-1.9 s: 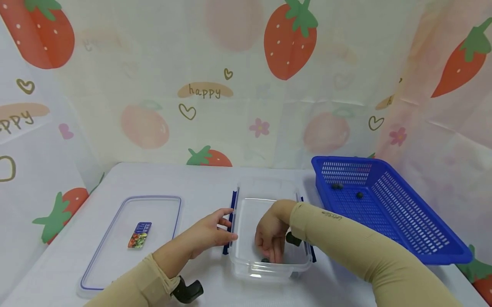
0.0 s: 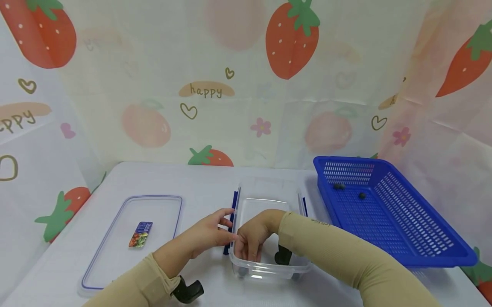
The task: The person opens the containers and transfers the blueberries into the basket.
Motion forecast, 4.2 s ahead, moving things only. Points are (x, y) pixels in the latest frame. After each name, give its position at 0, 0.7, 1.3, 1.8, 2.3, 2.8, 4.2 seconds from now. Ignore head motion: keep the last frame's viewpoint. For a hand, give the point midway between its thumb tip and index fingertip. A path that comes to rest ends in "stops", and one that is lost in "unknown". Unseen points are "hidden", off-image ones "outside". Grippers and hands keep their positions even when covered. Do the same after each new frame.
dark blueberry: (242, 271) (249, 254) (255, 240) (246, 224) (251, 215) (293, 187) (354, 206)
right hand: (245, 256) (250, 256) (250, 233) (243, 220) (247, 209) (287, 185) (343, 201)

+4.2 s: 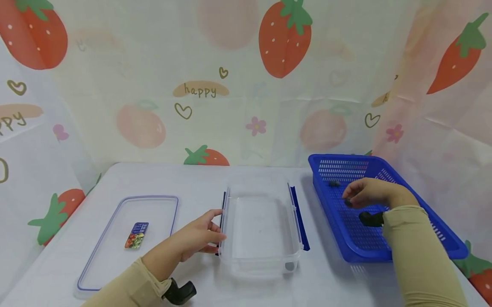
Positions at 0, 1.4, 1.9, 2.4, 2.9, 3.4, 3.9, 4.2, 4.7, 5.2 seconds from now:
dark blueberry: (348, 203) hidden hidden (341, 196) stops
dark blueberry: (290, 266) (290, 266) (290, 266) (290, 266) (290, 266) (290, 266) (290, 266) (290, 266) (267, 276) hidden
right hand: (337, 198) (291, 182) (266, 202) (256, 230) (265, 246) (270, 255) (255, 249) (273, 253) (263, 256) (244, 255)

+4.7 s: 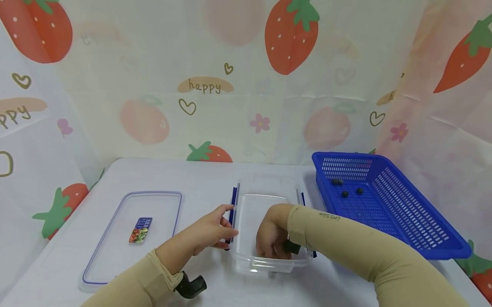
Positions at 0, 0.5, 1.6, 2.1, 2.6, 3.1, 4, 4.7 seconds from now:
dark blueberry: (271, 273) hidden hidden hidden (258, 230) (282, 201) (357, 186) (360, 204)
right hand: (267, 253) (247, 252) (245, 250) (246, 249) (255, 224) (278, 199) (346, 184) (350, 201)

